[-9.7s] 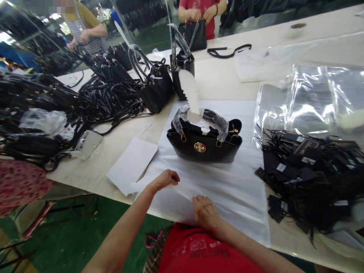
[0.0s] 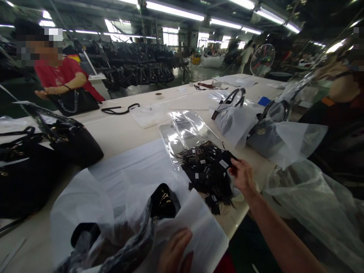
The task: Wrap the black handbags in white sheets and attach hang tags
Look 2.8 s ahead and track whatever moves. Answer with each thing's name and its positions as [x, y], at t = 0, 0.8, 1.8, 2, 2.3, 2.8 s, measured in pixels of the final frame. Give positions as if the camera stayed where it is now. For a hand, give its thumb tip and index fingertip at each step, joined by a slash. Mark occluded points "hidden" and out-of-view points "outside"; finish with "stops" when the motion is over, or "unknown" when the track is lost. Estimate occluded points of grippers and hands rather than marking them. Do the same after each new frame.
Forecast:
black hang tag with string: [225, 162] [208, 192] [208, 199] [207, 201] [207, 206] [203, 227]
right hand: [230, 159]/[232, 162] [216, 182]/[220, 184] [215, 187]/[218, 189] [215, 188]/[218, 190] [215, 192]/[219, 194] [211, 218]/[216, 218]

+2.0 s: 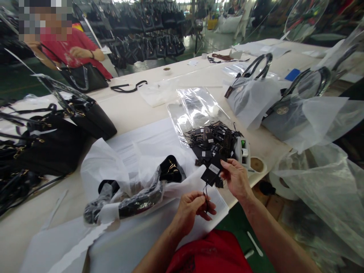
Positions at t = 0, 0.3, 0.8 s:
black hang tag with string: [213, 171] [212, 176] [207, 193]
left hand: [208, 198]/[210, 202] [207, 207]/[207, 205] [182, 213]/[184, 213]
right hand: [221, 161]/[224, 163] [221, 164]/[225, 167] [215, 187]/[219, 189]

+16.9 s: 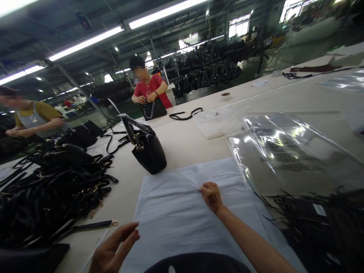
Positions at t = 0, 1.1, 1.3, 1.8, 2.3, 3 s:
black handbag with gold emblem: [196, 265] [196, 265] [196, 265] [196, 265] [206, 263] [195, 249]
white wrapping sheet: [196, 212] outside outside hidden hidden hidden
left hand: [144, 228]/[144, 220] [199, 240]/[197, 234] outside/[181, 258] outside unknown
right hand: [202, 189]/[200, 193] outside outside outside unknown

